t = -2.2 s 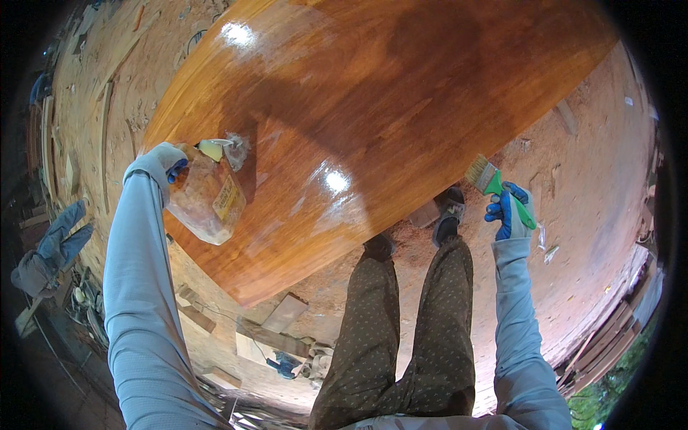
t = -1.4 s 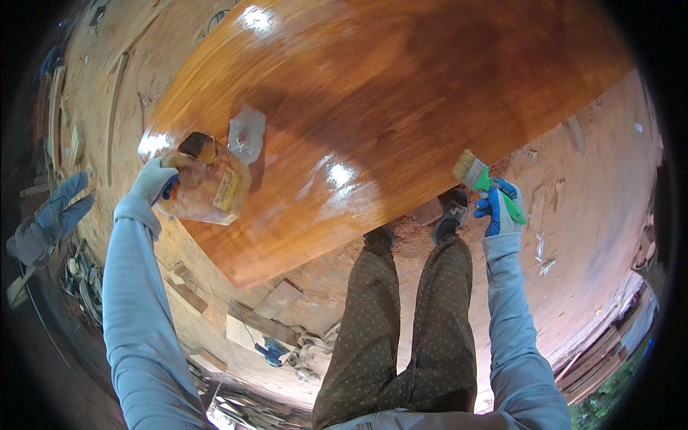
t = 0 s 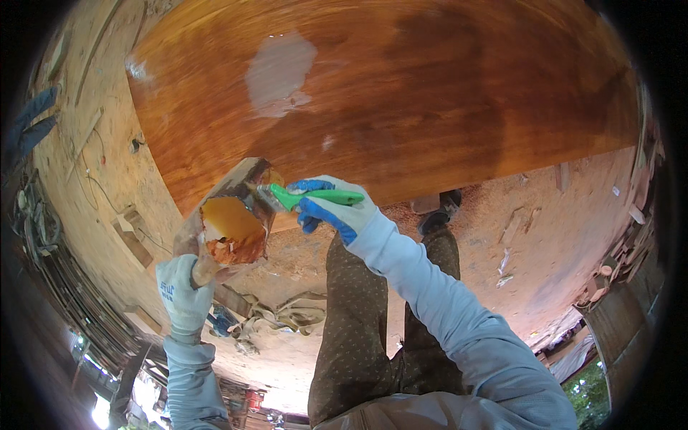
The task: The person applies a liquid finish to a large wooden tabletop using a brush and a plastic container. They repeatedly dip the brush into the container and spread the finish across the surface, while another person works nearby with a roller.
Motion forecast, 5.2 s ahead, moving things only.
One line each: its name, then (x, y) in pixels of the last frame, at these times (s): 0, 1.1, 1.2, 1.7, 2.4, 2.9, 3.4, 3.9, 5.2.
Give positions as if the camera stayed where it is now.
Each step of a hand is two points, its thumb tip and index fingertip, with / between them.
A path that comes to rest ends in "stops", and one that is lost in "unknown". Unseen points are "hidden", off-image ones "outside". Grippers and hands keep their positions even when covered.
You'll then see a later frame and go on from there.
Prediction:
cut-open plastic jug: (228, 220) (218, 248) (219, 253) (237, 273) (298, 234) (346, 220) (369, 217) (366, 217) (353, 236)
green-handled paintbrush: (303, 197) (267, 104) (298, 66) (244, 74) outside outside outside outside (472, 34)
left hand: (206, 274)/(198, 267) (212, 304)/(200, 303) (214, 310)/(203, 308) (238, 318)/(219, 303) (291, 295)/(262, 283) (350, 282)/(319, 276) (379, 274)/(353, 270) (377, 281)/(353, 273) (358, 294)/(329, 281)
right hand: (306, 201)/(295, 190) (272, 99)/(273, 96) (306, 62)/(305, 59) (240, 89)/(250, 83) (432, 5)/(437, 7) outside outside outside (481, 29)/(478, 29)

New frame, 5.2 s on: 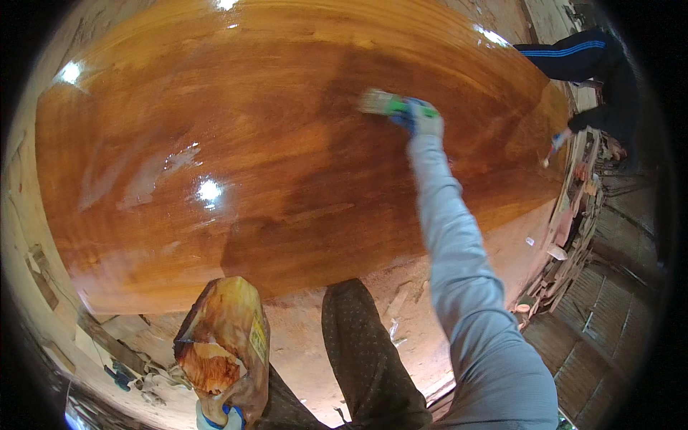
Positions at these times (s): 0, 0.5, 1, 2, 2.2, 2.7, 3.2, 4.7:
cut-open plastic jug: (224, 347) (221, 352) (239, 351) (267, 341) (243, 354) (205, 365) (215, 363) (183, 386)
green-handled paintbrush: (396, 105) (187, 106) (446, 122) (284, 107) (313, 116) (217, 165) (383, 90) (339, 221)
left hand: (232, 408)/(204, 391) (232, 408)/(208, 392) (240, 410)/(212, 391) (270, 407)/(235, 388) (247, 419)/(213, 402) (225, 416)/(208, 403) (225, 411)/(211, 401) (188, 414)/(176, 403)
right hand: (409, 100)/(406, 99) (184, 107)/(190, 107) (421, 116)/(415, 118) (268, 119)/(272, 112) (330, 112)/(323, 110) (213, 185)/(216, 173) (373, 87)/(371, 82) (339, 215)/(336, 218)

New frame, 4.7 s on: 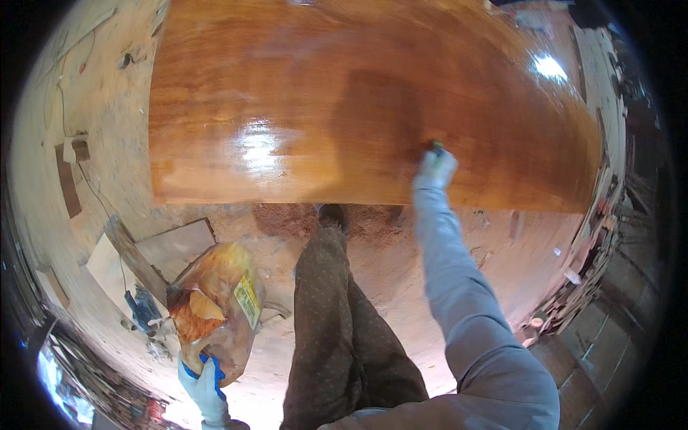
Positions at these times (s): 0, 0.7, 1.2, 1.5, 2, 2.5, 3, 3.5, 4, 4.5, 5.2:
cut-open plastic jug: (216, 312) (185, 298) (177, 290) (193, 274) (224, 278) (268, 278) (262, 282) (212, 288) (148, 292) (128, 272) (153, 185)
green-handled paintbrush: (436, 149) (451, 185) (308, 151) (476, 183) (422, 194) (370, 181) (476, 166) (380, 189) (160, 197) (328, 208) (369, 191)
left hand: (212, 355)/(196, 338) (175, 343)/(158, 327) (166, 336)/(155, 319) (175, 322)/(162, 303) (205, 330)/(192, 315) (249, 329)/(230, 303) (253, 331)/(229, 309) (201, 339)/(187, 319) (143, 331)/(134, 316) (121, 298)/(113, 289) (132, 195)/(129, 172)
right hand: (438, 144)/(434, 147) (448, 181)/(449, 182) (309, 151)/(313, 145) (468, 176)/(470, 174) (420, 194)/(421, 189) (368, 188)/(369, 177) (470, 164)/(474, 162) (382, 193)/(382, 186) (163, 203)/(166, 192) (332, 215)/(336, 203) (376, 199)/(379, 188)

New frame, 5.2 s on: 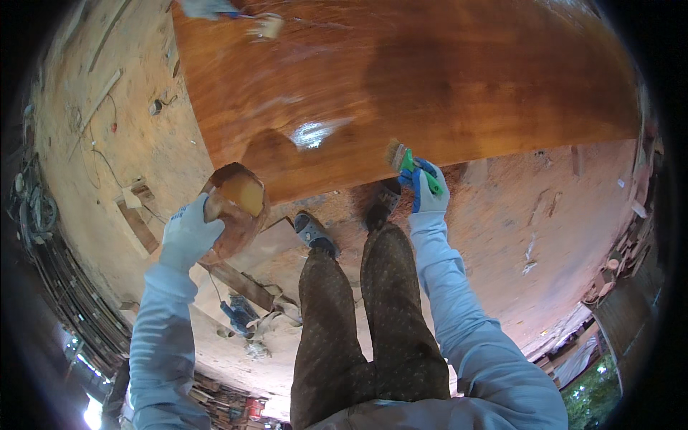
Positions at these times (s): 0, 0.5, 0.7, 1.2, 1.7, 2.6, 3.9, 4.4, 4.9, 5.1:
cut-open plastic jug: (231, 210) (244, 179) (248, 176) (255, 169) (251, 176) (237, 263) (238, 264) (236, 269) (238, 267) (235, 261)
green-handled paintbrush: (412, 166) (428, 164) (430, 163) (431, 163) (409, 152) (277, 109) (222, 188) (237, 230) (299, 186) (245, 225)
left hand: (216, 222)/(208, 206) (232, 174)/(224, 162) (238, 165)/(233, 158) (249, 157)/(244, 152) (224, 186)/(218, 172) (234, 285)/(235, 284) (242, 278)/(241, 278) (238, 283)/(241, 280) (239, 280)/(239, 279) (235, 276)/(237, 274)
right hand: (419, 170)/(420, 160) (435, 169)/(434, 160) (437, 168)/(436, 159) (436, 167)/(436, 158) (413, 157)/(412, 147) (281, 121)/(278, 114) (221, 192)/(222, 189) (241, 232)/(236, 231) (297, 188)/(295, 180) (251, 231)/(244, 222)

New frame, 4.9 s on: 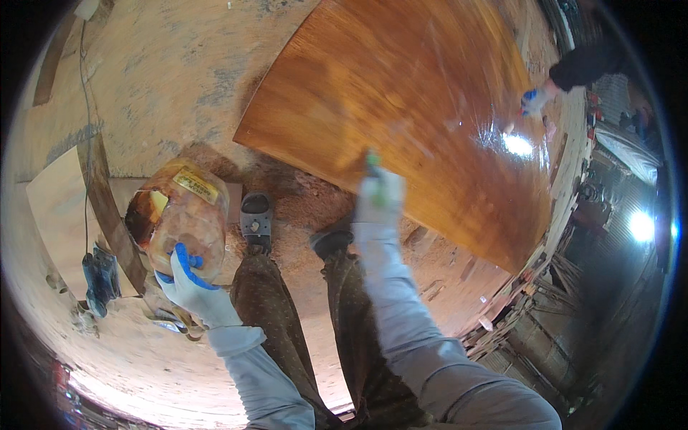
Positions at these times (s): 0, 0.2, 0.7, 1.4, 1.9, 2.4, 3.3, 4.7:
cut-open plastic jug: (179, 220) (189, 210) (202, 197) (201, 199) (202, 198) (206, 197) (207, 203) (207, 189)
green-handled paintbrush: (374, 174) (258, 164) (296, 186) (294, 116) (370, 157) (466, 179) (336, 89) (397, 17)
left hand: (177, 248)/(166, 243) (182, 240)/(174, 234) (190, 229)/(181, 222) (189, 228)/(174, 219) (189, 230)/(176, 220) (191, 225)/(182, 223) (197, 230)/(184, 225) (188, 222)/(180, 217)
right hand: (371, 175)/(375, 165) (259, 178)/(261, 159) (291, 198)/(298, 188) (293, 120)/(300, 114) (355, 163)/(360, 157) (473, 179)/(472, 176) (332, 91)/(328, 86) (385, 19)/(388, 22)

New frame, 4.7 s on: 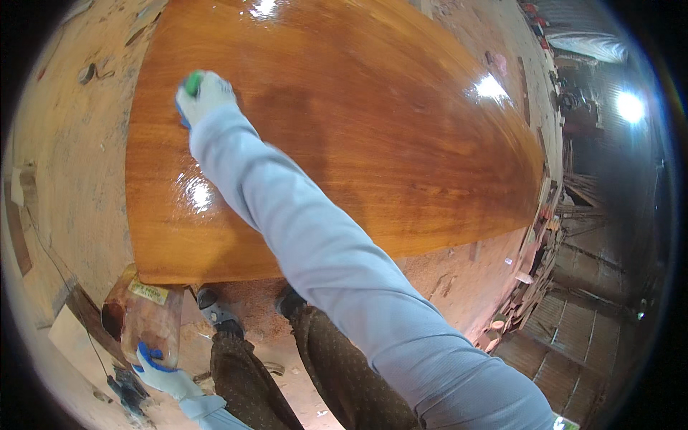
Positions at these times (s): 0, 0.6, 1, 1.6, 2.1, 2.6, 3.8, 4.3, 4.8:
cut-open plastic jug: (145, 317) (146, 323) (138, 333) (144, 324) (149, 324) (179, 337) (195, 347) (192, 353) (211, 345)
green-handled paintbrush: (193, 83) (391, 94) (281, 34) (225, 131) (461, 179) (374, 148) (306, 67) (208, 201) (242, 243)
left hand: (141, 348)/(138, 344) (149, 358)/(133, 346) (142, 369)/(128, 360) (138, 356)/(128, 347) (151, 357)/(138, 349) (170, 378)/(167, 372) (208, 383)/(195, 378) (205, 384)/(193, 379) (215, 375)/(207, 367)
right hand: (181, 96)/(190, 94) (387, 95)/(388, 95) (283, 25)/(281, 25) (224, 126)/(227, 124) (456, 177)/(453, 176) (390, 143)/(385, 143) (294, 73)/(296, 71) (219, 198)/(220, 189) (243, 245)/(241, 234)

